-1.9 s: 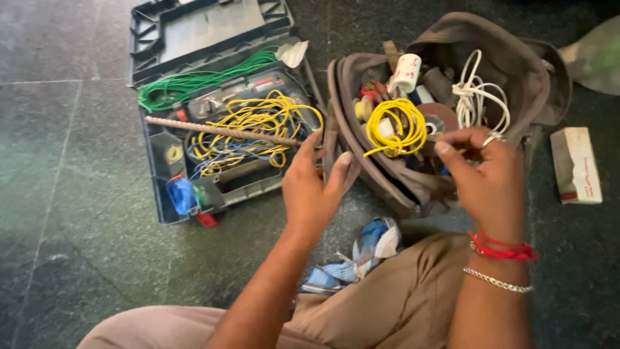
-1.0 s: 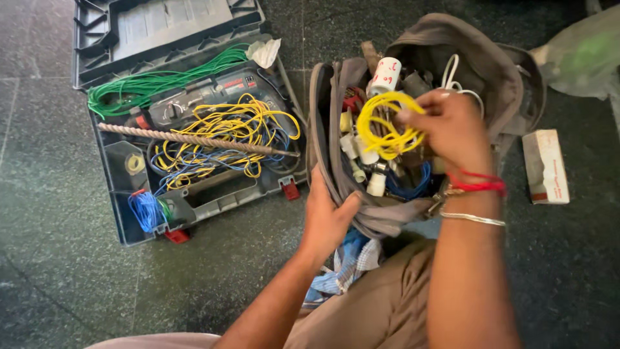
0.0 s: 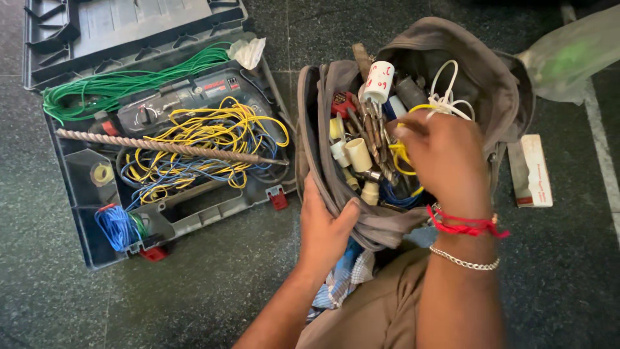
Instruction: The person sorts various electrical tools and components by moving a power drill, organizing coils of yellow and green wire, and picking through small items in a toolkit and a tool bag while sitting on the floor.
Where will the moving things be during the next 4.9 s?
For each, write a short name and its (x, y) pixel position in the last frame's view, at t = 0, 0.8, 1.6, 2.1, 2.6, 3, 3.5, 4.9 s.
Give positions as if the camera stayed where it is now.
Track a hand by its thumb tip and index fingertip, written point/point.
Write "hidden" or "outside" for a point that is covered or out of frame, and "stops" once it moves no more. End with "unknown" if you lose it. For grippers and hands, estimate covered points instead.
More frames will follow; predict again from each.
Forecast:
small coil of yellow wire: (407, 150) (433, 108) (449, 112) stops
short metal drill bit: hidden hidden hidden (387, 150) (386, 145) (389, 157) (412, 144) (103, 188)
left hand: (353, 201)/(324, 163) (353, 201)/(320, 164) (354, 199)/(321, 163) (354, 200)/(323, 168) (353, 199)/(321, 167) (353, 199)/(321, 165) (347, 188)/(310, 149) (98, 184)/(82, 192)
right hand: (397, 135)/(403, 124) (430, 97)/(440, 82) (407, 155)/(394, 138) (393, 140)/(400, 138) (378, 143)/(393, 137) (384, 136)/(395, 136) (427, 111)/(431, 122) (316, 137)/(320, 138)

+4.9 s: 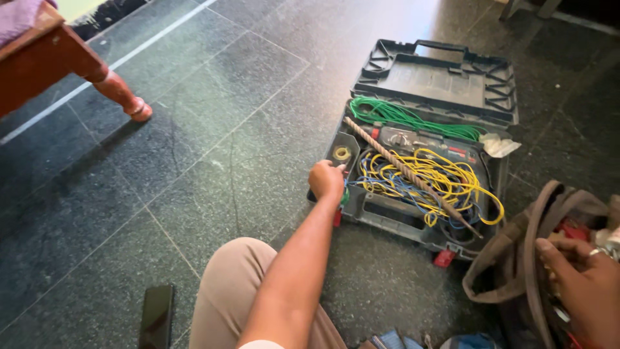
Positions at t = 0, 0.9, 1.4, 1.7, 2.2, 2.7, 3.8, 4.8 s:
short metal drill bit: hidden hidden hidden outside (466, 194) (341, 150) (334, 167) (338, 168)
left hand: (343, 166)/(330, 164) outside (599, 282)/(616, 271) (581, 277)/(585, 258) (407, 196)/(416, 197) (340, 140)/(349, 140) (335, 131)/(336, 129) (335, 128)/(335, 129)
right hand: (543, 244)/(541, 248) outside (591, 285)/outside outside (461, 222)/(454, 222) (345, 168)/(344, 173) (338, 186)/(352, 190) (357, 187)/(361, 194)

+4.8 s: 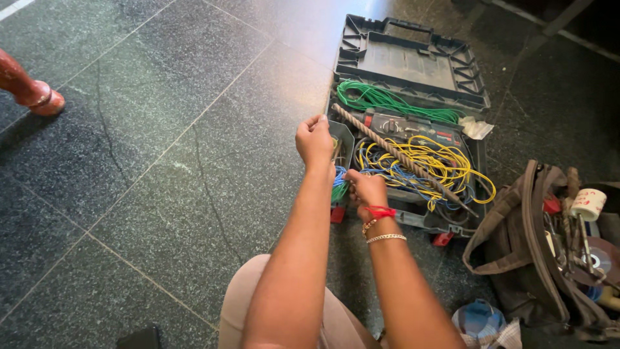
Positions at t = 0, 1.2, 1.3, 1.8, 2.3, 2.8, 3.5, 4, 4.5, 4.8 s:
bundle of blue and green wire: (339, 185) (344, 202) (344, 204) (373, 194) (461, 205) (510, 136) (408, 105) (392, 105) stops
left hand: (324, 117)/(321, 117) (335, 179)/(332, 175) (335, 181)/(332, 178) (376, 169)/(355, 176) (402, 177)/(387, 170) (403, 178)/(388, 172) (408, 173)/(393, 167) (409, 171)/(394, 164) stops
right hand: (346, 177)/(352, 184) (354, 206)/(372, 196) (349, 211)/(360, 192) (390, 205)/(390, 200) (447, 216)/(462, 213) (512, 141)/(524, 147) (415, 114)/(419, 105) (400, 107)/(404, 110) (397, 111)/(402, 110) (402, 106)/(407, 102)

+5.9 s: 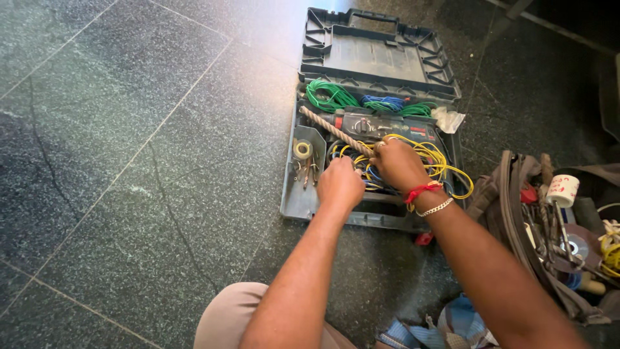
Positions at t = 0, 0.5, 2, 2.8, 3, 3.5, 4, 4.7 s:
long masonry drill bit: (374, 153) (376, 157) (377, 158) (368, 156) (369, 157) (370, 159) (370, 163) (363, 159)
left hand: (358, 170)/(349, 168) (356, 171)/(349, 169) (358, 184)/(347, 172) (357, 183)/(347, 171) (358, 183)/(346, 173) (356, 183)/(346, 169) (338, 186)/(328, 177) (343, 189)/(329, 177)
right hand: (371, 161)/(377, 156) (374, 164)/(384, 150) (376, 162)/(383, 160) (369, 159)/(376, 152) (367, 161)/(374, 154) (436, 229)/(440, 222) (421, 214)/(439, 213) (409, 199)/(414, 198)

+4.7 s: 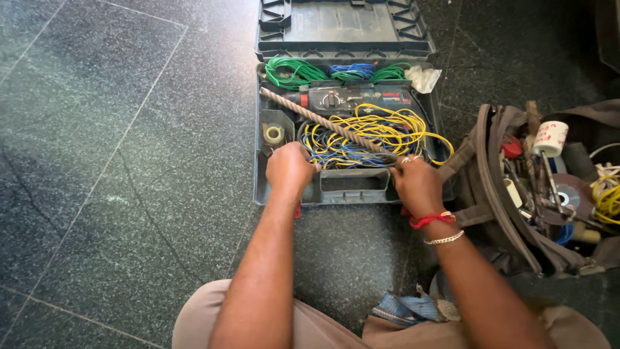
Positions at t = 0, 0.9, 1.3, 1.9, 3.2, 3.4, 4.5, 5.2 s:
left hand: (320, 169)/(304, 158) (318, 165)/(298, 156) (344, 161)/(344, 164) (343, 165)/(335, 165) (309, 135)/(296, 106) (302, 134)/(297, 105) (307, 137)/(305, 133) (304, 142)/(302, 129)
right hand: (390, 170)/(396, 167) (393, 170)/(394, 163) (356, 162)/(360, 158) (385, 168)/(385, 161) (400, 174)/(396, 165) (404, 171)/(399, 164) (399, 163)/(400, 155) (396, 161)/(396, 157)

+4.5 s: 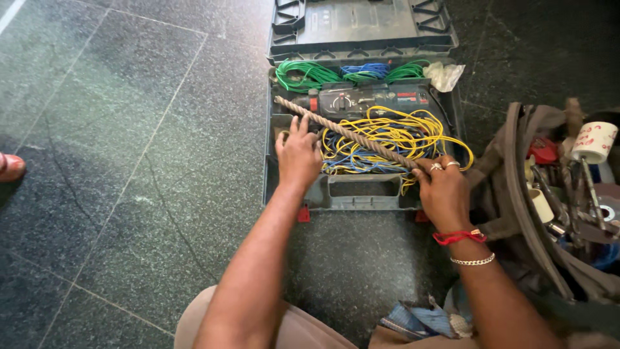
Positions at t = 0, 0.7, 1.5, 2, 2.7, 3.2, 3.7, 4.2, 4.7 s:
left hand: (318, 144)/(316, 140) (316, 149)/(313, 135) (316, 127)/(308, 101) (303, 142)/(304, 102) (321, 150)/(293, 112) (314, 153)/(304, 151) (314, 151)/(302, 148) (297, 118)/(298, 95) (309, 133)/(308, 110)
right hand: (415, 170)/(416, 161) (412, 169)/(412, 164) (414, 167)/(415, 164) (412, 167)/(413, 160) (414, 162)/(425, 153) (415, 148)/(445, 138) (420, 147)/(435, 147) (396, 170)/(436, 149) (404, 155)/(437, 143)

